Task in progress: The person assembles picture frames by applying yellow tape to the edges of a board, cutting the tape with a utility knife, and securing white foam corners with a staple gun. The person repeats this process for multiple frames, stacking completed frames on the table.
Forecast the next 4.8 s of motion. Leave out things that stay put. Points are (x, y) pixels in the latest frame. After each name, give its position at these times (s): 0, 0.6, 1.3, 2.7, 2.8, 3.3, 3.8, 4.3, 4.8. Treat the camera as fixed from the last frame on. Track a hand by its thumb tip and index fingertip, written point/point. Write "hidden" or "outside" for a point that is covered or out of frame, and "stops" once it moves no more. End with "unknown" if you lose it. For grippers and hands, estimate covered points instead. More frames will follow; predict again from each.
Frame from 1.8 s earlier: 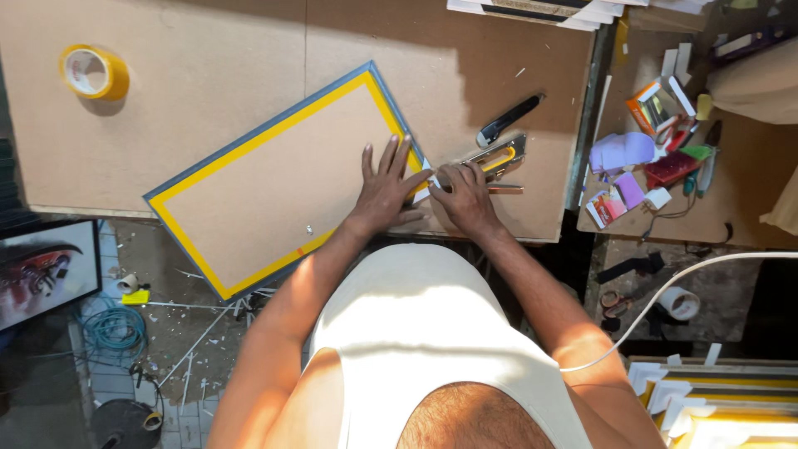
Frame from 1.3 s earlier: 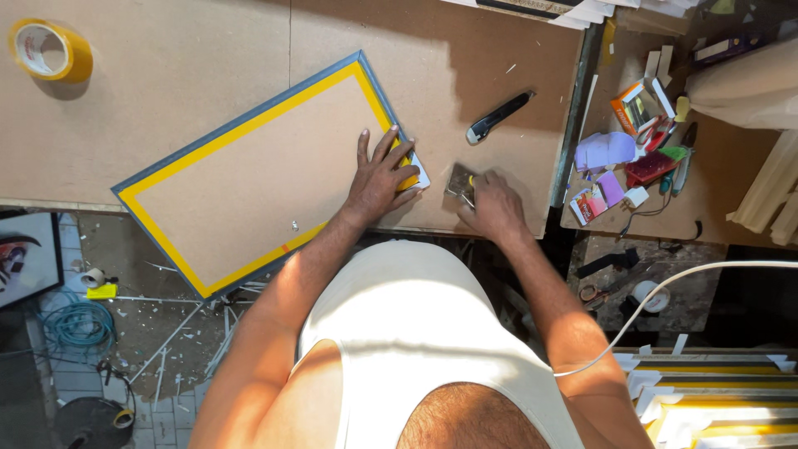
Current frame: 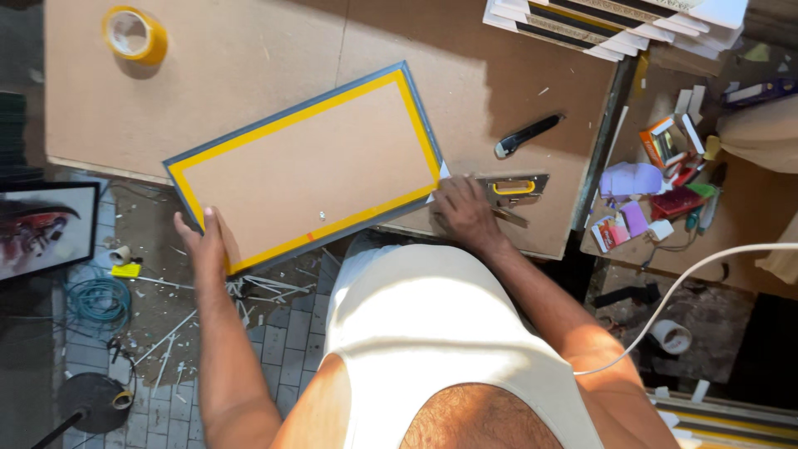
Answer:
picture frame with yellow-taped backing: (307, 170) (400, 301) (459, 251) (352, 316) (351, 323) (398, 357) (315, 176) (307, 162) (305, 164)
metal staple gun with yellow handle: (511, 195) (511, 195) (511, 195) (511, 195) (511, 195) (511, 195) (511, 195) (515, 191) (472, 213)
white corner protector: (443, 175) (543, 215) hidden hidden hidden (490, 237) (270, 40) hidden hidden
white corner protector: hidden hidden (631, 184) (582, 195) (569, 217) (502, 376) (437, 228) (445, 207) (442, 209)
left hand: (212, 206)/(172, 208) (419, 363)/(405, 379) (426, 266)/(393, 288) (541, 241)/(543, 206) (543, 260)/(546, 225) (396, 436)/(391, 398) (394, 258)/(406, 224) (449, 225)/(443, 203) (448, 224)/(440, 206)
right hand: (436, 216)/(439, 190) (462, 187)/(465, 155) (635, 181)/(640, 181) (556, 186)/(624, 179) (549, 212)/(587, 195) (498, 408)/(530, 365) (452, 234)/(450, 230) (470, 222)/(470, 201) (470, 224)/(485, 216)

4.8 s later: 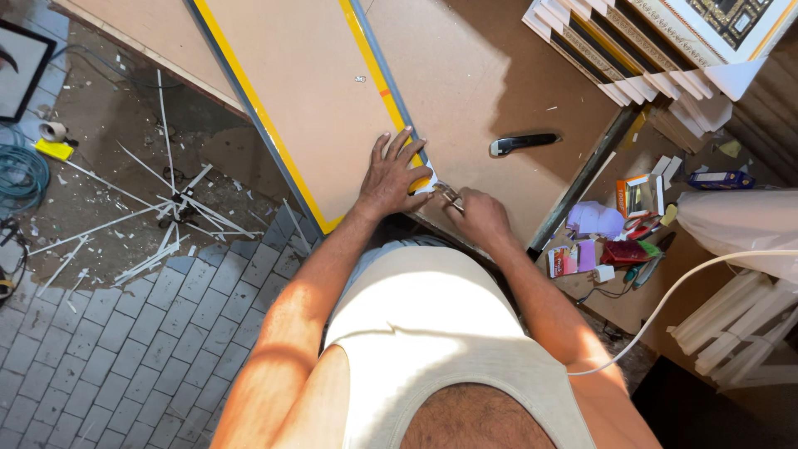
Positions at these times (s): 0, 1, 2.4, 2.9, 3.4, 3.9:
picture frame with yellow-taped backing: (312, 87) (320, 89) (360, 57) (387, 63) (371, 54) (335, 82)
metal staple gun with yellow handle: (451, 200) (509, 195) stops
white corner protector: hidden hidden (573, 155) (498, 115) (498, 127) (474, 166)
left hand: (428, 198)/(427, 178) (288, 131)/(237, 114) (498, 137)/(505, 117) (504, 114)/(528, 78) (490, 120)/(505, 104) (395, 138)/(419, 98)
right hand: (447, 206)/(463, 204) (425, 208)/(434, 188) (600, 186)/(600, 172) (493, 139)/(505, 131) (499, 143)/(512, 130) (469, 167)/(485, 165)

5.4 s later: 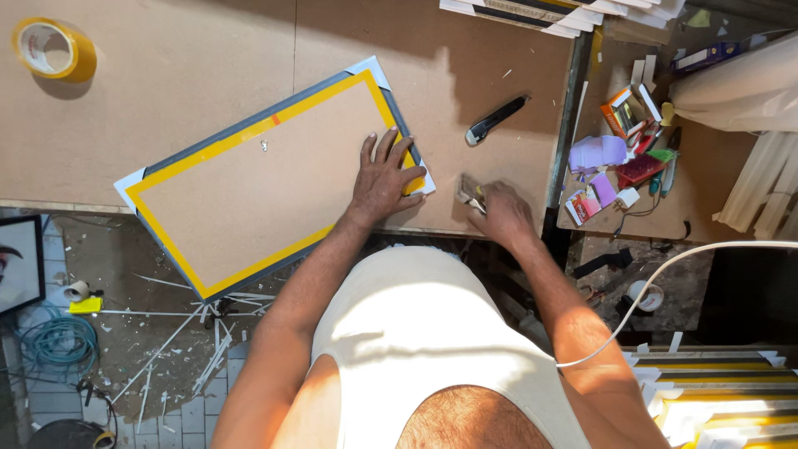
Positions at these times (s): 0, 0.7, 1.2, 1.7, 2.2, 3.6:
picture frame with yellow-taped backing: (274, 178) (275, 182) (275, 184) (314, 268) (373, 204) (453, 242)
metal staple gun with yellow handle: (474, 196) (446, 199) (494, 178) stops
white corner protector: (127, 187) (127, 189) (114, 191) (49, 428) hidden (143, 442)
white corner protector: hidden hidden hidden hidden (598, 154) (532, 78)
left hand: (421, 201)/(419, 179) (423, 201)/(419, 164) (175, 244)/(125, 238) (357, 377)/(354, 380) (343, 267)/(308, 254) (565, 176)/(550, 102)
right hand: (470, 215)/(483, 193) (429, 201)/(455, 204) (412, 207)/(411, 189) (418, 166)/(403, 144) (589, 154)/(608, 153) (586, 98)/(617, 71)

